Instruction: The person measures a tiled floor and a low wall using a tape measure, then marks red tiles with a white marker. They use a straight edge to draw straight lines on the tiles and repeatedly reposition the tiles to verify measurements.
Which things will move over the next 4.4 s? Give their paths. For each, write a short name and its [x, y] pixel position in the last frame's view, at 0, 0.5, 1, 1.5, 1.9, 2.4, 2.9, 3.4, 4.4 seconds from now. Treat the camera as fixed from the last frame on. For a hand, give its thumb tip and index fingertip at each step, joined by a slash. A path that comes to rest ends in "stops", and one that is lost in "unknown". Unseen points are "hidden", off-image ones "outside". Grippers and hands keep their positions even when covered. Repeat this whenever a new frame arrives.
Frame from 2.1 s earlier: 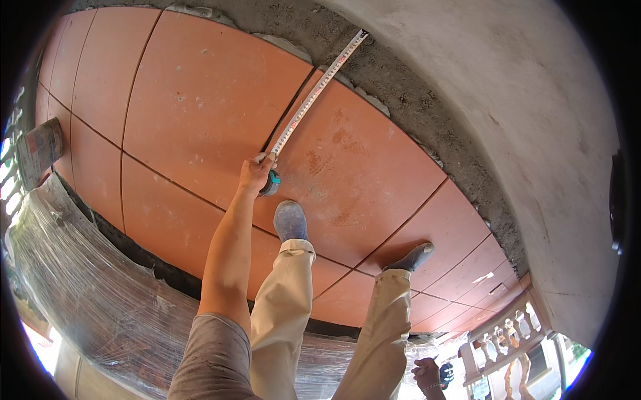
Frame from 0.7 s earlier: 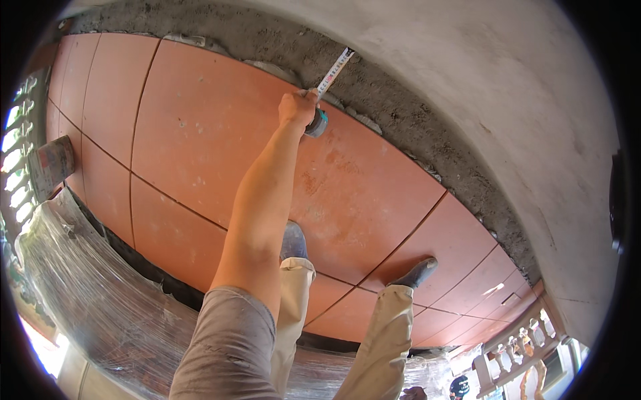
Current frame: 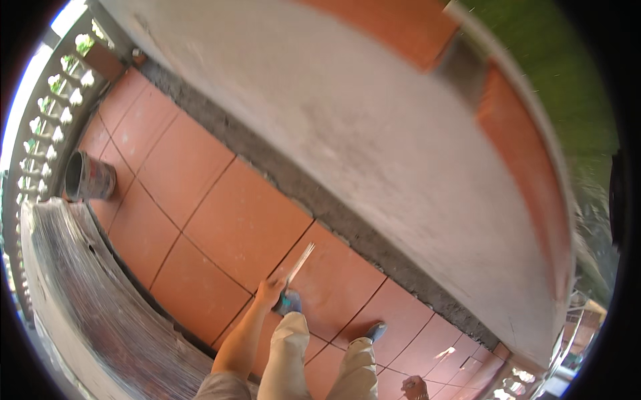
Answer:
teal tape measure: [284, 302] [223, 326] [161, 279] [99, 139] [144, 28] [137, 24] [124, 23] stops
white marker pen: hidden hidden [433, 287] [554, 208] hidden outside outside hidden outside
left hand: [284, 280]/[284, 287] [222, 292]/[227, 297] [150, 209]/[161, 221] [114, 78]/[122, 88] outside/[170, 6] outside/[168, 5] [161, 1]/[159, 7] stops
right hand: [403, 385]/[404, 383] [394, 355]/[399, 354] [406, 302]/[418, 289] [518, 282]/[502, 205] unknown

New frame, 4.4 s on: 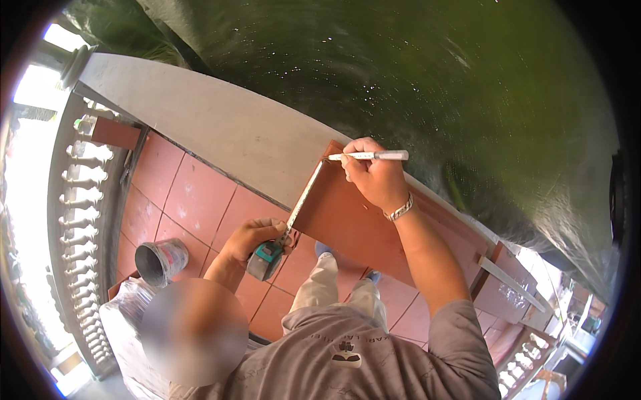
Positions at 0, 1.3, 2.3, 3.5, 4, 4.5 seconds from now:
teal tape measure: [264, 260] [273, 264] [319, 284] [409, 327] [434, 328] [435, 327]
white marker pen: [369, 155] [376, 162] [411, 188] [509, 262] [502, 264] [507, 273]
left hand: [281, 226]/[286, 233] [292, 232]/[297, 235] [327, 247]/[331, 254] [416, 292]/[416, 300] [437, 298]/[438, 300] [439, 300]/[440, 301]
right hand: [347, 159]/[349, 157] [352, 163]/[354, 161] [391, 188]/[393, 186] [497, 253]/[502, 244] [495, 262]/[502, 256] [499, 265]/[502, 254]

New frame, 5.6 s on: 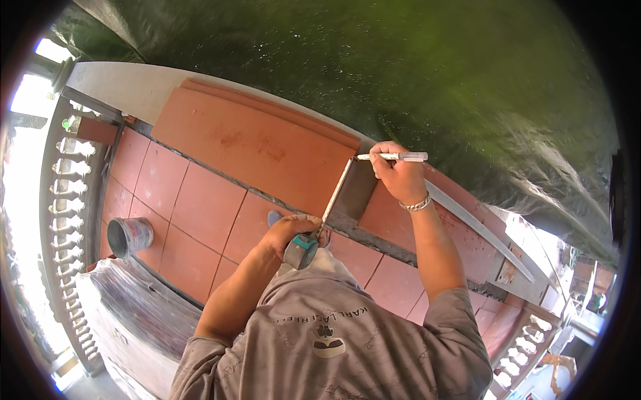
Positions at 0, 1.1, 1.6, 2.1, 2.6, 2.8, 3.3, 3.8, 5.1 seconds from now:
teal tape measure: [301, 250] [299, 253] [335, 260] [395, 223] [411, 227] [419, 229] [419, 229] hidden hidden
white marker pen: [393, 156] [430, 175] [450, 266] [448, 309] [420, 357] [406, 374] outside outside [489, 375]
narrow cut red tile: hidden hidden hidden hidden hidden hidden [581, 285] [581, 285] [564, 294]
left hand: [318, 222]/[323, 228] [313, 223]/[318, 228] [367, 208]/[373, 233] [428, 217]/[418, 203] [444, 261]/[448, 242] [457, 311]/[466, 297] [519, 374]/[530, 352] [542, 328]/[540, 322] [557, 289]/[556, 284]
right hand: [374, 155]/[374, 156] [410, 168]/[405, 168] [445, 253]/[448, 244] [450, 299]/[453, 293] [430, 347]/[432, 343] [416, 367]/[416, 363] outside/[412, 398] [442, 397]/[438, 395] [493, 370]/[490, 369]

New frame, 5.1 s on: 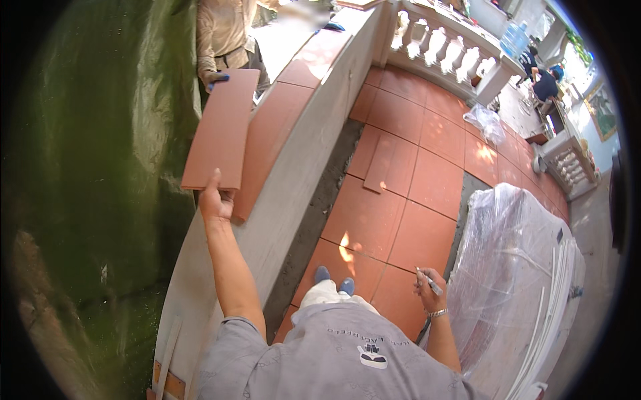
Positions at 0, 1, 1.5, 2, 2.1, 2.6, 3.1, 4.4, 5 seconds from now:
white marker pen: [430, 282] [428, 287] [417, 323] [415, 339] [415, 341] [414, 351] [411, 353] [408, 352] [408, 296]
narrow cut red tile: [220, 130] [355, 216] [362, 218] [363, 218] [362, 221] stops
left hand: [214, 169]/[215, 165] [332, 254]/[333, 247] [361, 238]/[360, 238] [360, 246]/[357, 243] [358, 250]/[355, 248] [355, 255]/[353, 252] [356, 253]/[353, 249] [334, 278]/[334, 280] [287, 261]/[287, 262]
right hand: [421, 273]/[419, 275] [418, 281]/[418, 282] [408, 320]/[408, 325] [407, 336]/[407, 341] [406, 339]/[406, 344] [404, 348]/[403, 355] [405, 349]/[402, 355] [400, 349]/[399, 352] [400, 292]/[401, 302]

